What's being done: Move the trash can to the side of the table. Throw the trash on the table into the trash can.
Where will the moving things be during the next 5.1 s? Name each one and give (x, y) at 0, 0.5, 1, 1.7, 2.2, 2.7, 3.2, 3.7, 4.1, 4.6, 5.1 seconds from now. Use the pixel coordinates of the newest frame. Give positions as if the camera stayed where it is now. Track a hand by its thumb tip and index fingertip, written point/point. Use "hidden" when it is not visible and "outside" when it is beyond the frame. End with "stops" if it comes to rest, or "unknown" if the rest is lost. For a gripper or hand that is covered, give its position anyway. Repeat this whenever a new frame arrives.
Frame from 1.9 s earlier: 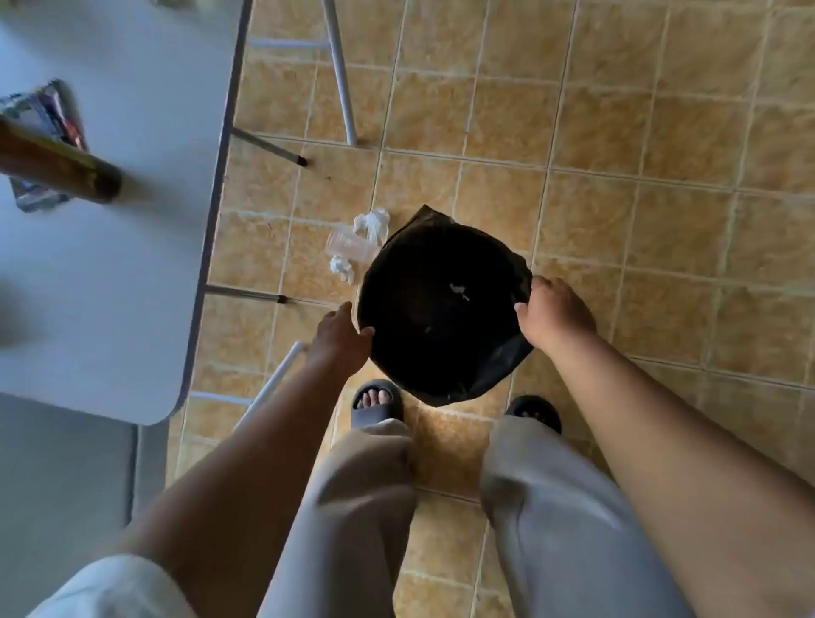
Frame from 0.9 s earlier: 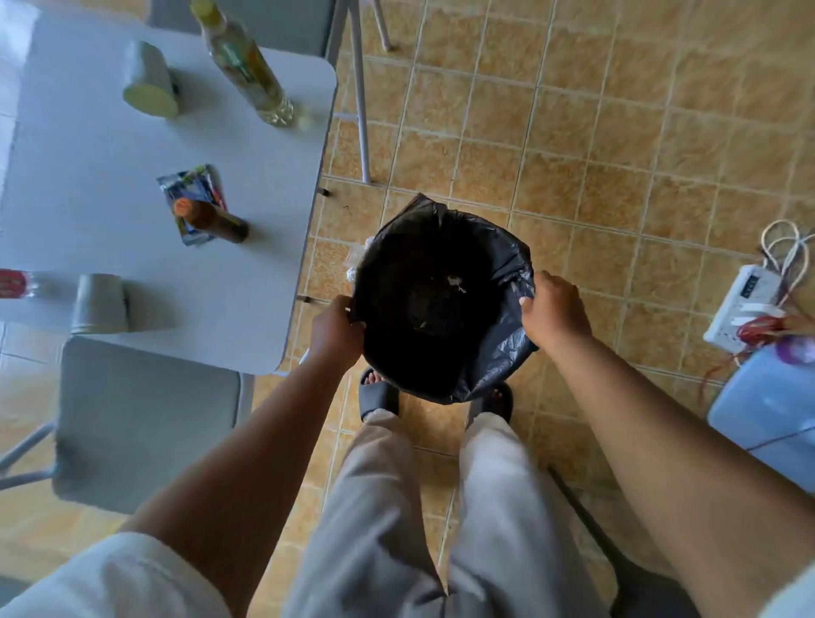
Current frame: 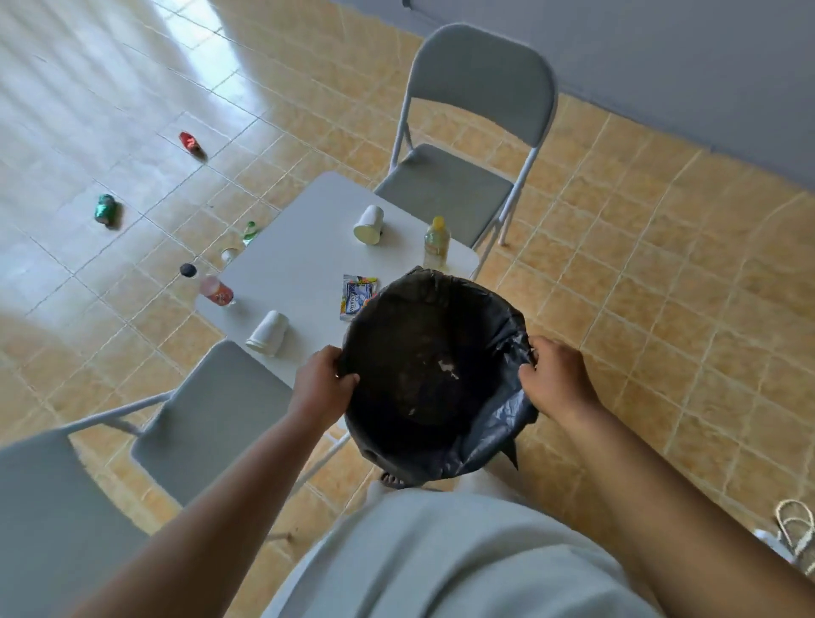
trash can with black liner: (437, 376) (400, 393) (332, 399) (319, 365) (322, 355) stops
white paper cup: (267, 333) (267, 333) (267, 333) (267, 333) (267, 333) (267, 333) (268, 340) (271, 341) (269, 342) (224, 281) (328, 374)
left hand: (351, 376)/(346, 361) (323, 452)/(316, 442) (285, 475)/(275, 472) (308, 440)/(300, 442) (311, 396)/(255, 412) (282, 376)/(234, 384) (280, 376)/(231, 384) (279, 375)/(230, 384) (279, 374)/(231, 384) (274, 375)/(231, 381) (273, 387)/(232, 381)
right hand: (531, 365)/(529, 348) (473, 328)/(466, 324) (369, 317)/(363, 316) (326, 286)/(318, 293) (327, 289)/(322, 292) (246, 296)/(239, 294) (279, 327)/(260, 324) (285, 326)/(261, 322) (287, 328)/(265, 324) (244, 297)/(226, 269) (326, 364)/(309, 341)

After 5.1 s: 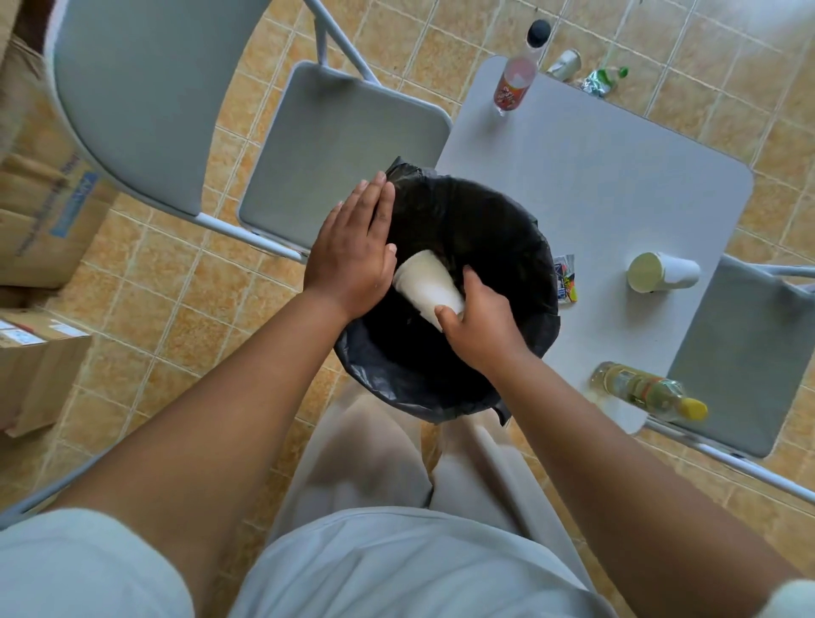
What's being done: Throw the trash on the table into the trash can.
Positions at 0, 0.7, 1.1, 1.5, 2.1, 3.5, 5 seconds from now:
white paper cup: (429, 288) (406, 306) stops
clear bottle with red label and black cap: (518, 74) (518, 74) (518, 74) (509, 85) (516, 159) (438, 302) (438, 302)
small brown bottle with yellow label: hidden hidden hidden hidden hidden (575, 307) (448, 274)
right hand: (437, 305)/(465, 265) (506, 113)/(522, 69) (536, 71)/(540, 10) (537, 81)/(538, 62) (569, 167)/(610, 118) (576, 314)/(576, 299) (458, 285)/(457, 259)

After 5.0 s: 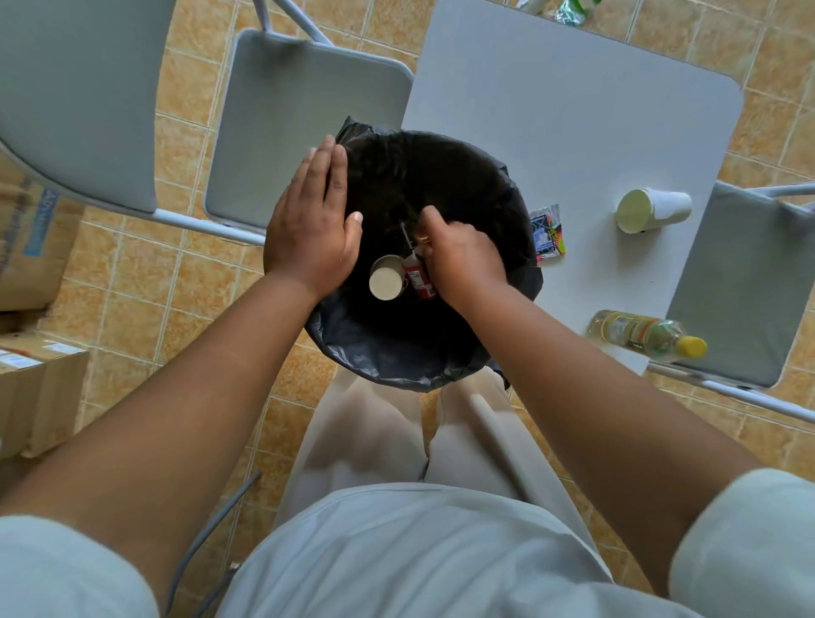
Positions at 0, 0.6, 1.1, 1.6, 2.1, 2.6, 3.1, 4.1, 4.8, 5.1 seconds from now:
trash can with black liner: (420, 257) (420, 257) (420, 257) (420, 257) (420, 257) (420, 257) (421, 255) (582, 231) stops
colorful snack wrapper: (546, 233) (546, 233) (546, 233) (517, 224) (541, 183) (415, 240) (528, 253) stops
green tea bottle with yellow cap: (643, 335) (643, 335) (643, 335) (643, 335) (643, 335) (643, 335) (643, 335) (643, 335) (726, 329) outside
left hand: (354, 212)/(336, 150) (354, 213)/(336, 151) (354, 210)/(335, 147) (347, 210)/(331, 146) (349, 212)/(333, 146) (351, 208)/(335, 149) (359, 209)/(339, 147) (529, 205)/(504, 137) stops
right hand: (433, 249)/(428, 221) (473, 209)/(473, 179) (543, 220)/(542, 205) (537, 245)/(531, 223) (585, 185)/(583, 186) (453, 241)/(461, 209) (524, 272)/(515, 212) (723, 257)/(743, 220) (760, 332)/(799, 320) outside

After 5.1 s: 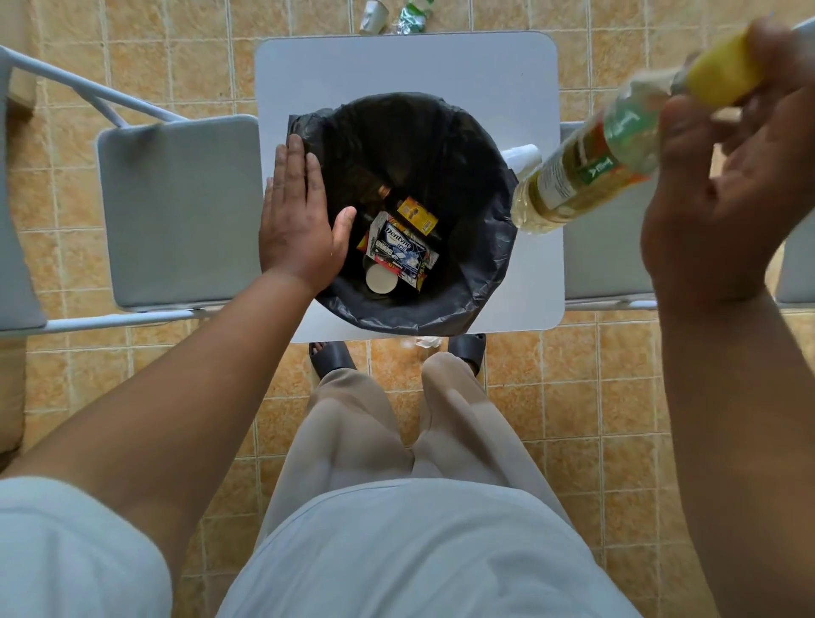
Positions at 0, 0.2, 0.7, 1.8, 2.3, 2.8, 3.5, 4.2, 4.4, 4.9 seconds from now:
trash can with black liner: (405, 213) (405, 213) (405, 213) (405, 213) (405, 213) (405, 213) (405, 213) (405, 211) (398, 211) (392, 231)
green tea bottle with yellow cap: (611, 150) (497, 148) (404, 228) stops
white paper cup: (521, 159) (521, 159) (521, 159) (521, 159) (503, 165) (561, 65) (368, 260) stops
left hand: (347, 205)/(305, 155) (345, 204)/(305, 154) (344, 203)/(306, 153) (345, 201)/(302, 155) (341, 199)/(303, 153) (344, 197)/(302, 151) (338, 190)/(305, 153) (332, 198)/(303, 153) (305, 210)/(297, 153) (281, 225)/(286, 163)
right hand: (697, 89)/(754, 43) (548, 64)/(570, 32) (394, 177)/(393, 157) (523, 119)/(520, 101) (502, 168)/(516, 159) (578, 41)/(582, 46) (393, 191)/(399, 223) (476, 227)/(489, 179) (483, 227)/(488, 179) (501, 279)/(518, 236)

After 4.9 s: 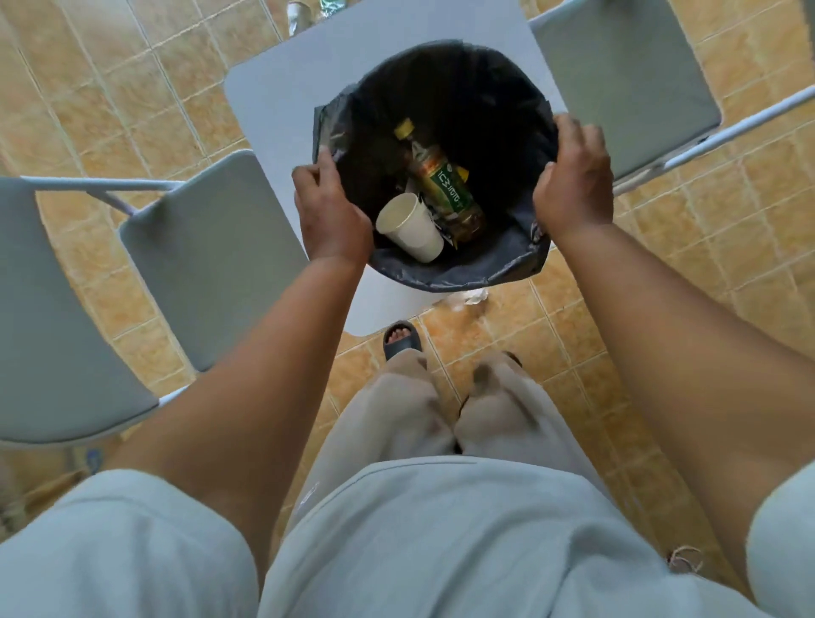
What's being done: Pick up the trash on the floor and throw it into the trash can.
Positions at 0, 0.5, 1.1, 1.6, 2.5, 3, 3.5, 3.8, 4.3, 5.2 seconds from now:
trash can with black liner: (441, 166) (560, 356) (530, 422) (547, 332) (568, 301) stops
larger crumpled white tissue: hidden hidden (479, 297) (479, 297) (479, 297) (479, 297) (479, 297) (479, 297) (483, 299) (540, 274)
left hand: (337, 209)/(317, 149) (450, 348)/(461, 293) (477, 396)/(492, 362) (505, 308)/(521, 289) (528, 270)/(543, 253) (531, 270)/(545, 250) (530, 262)/(537, 246) (484, 285)/(483, 274) (470, 294)/(488, 291) (538, 253)/(548, 241)
right hand: (558, 167)/(558, 119) (658, 394)/(675, 353) (586, 462)/(600, 440) (584, 368)/(596, 354) (609, 331)/(621, 318) (541, 328)/(566, 310) (507, 336)/(522, 314) stops

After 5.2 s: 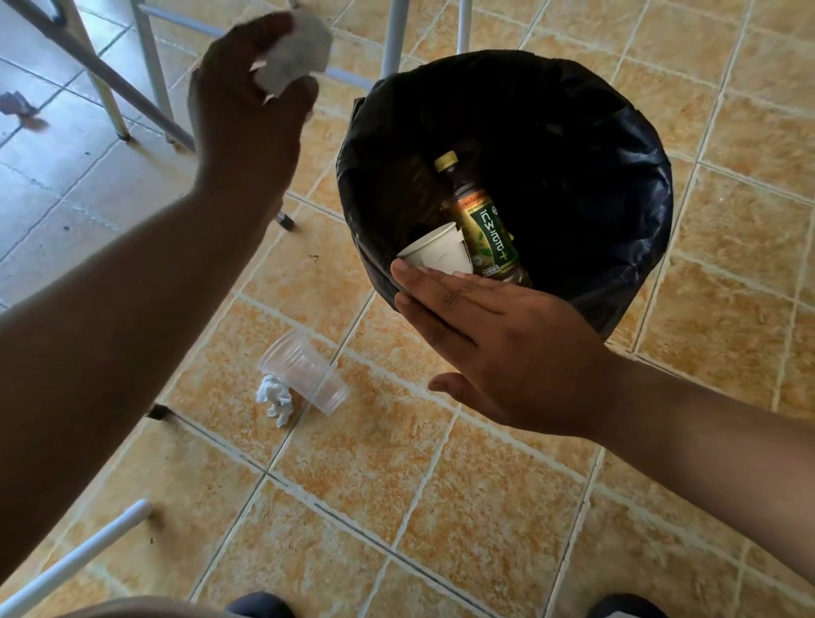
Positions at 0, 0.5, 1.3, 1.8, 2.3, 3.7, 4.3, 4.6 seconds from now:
larger crumpled white tissue: (295, 51) (520, 256) (520, 256) (520, 256) (520, 256) hidden hidden hidden
clear plastic cup: (304, 371) (304, 371) (305, 378) (278, 213) (460, 135) (530, 250) stops
smaller crumpled white tissue: (275, 399) (275, 399) (275, 399) (275, 399) (275, 399) (293, 363) (399, 98) (512, 192)
left hand: (312, 89)/(300, 30) (489, 202)/(506, 114) (299, 353)/(278, 350) (240, 198)/(239, 183) (390, 77)/(399, 58) (291, 364)/(293, 356) (410, 123)/(385, 71) (433, 155)/(420, 88)

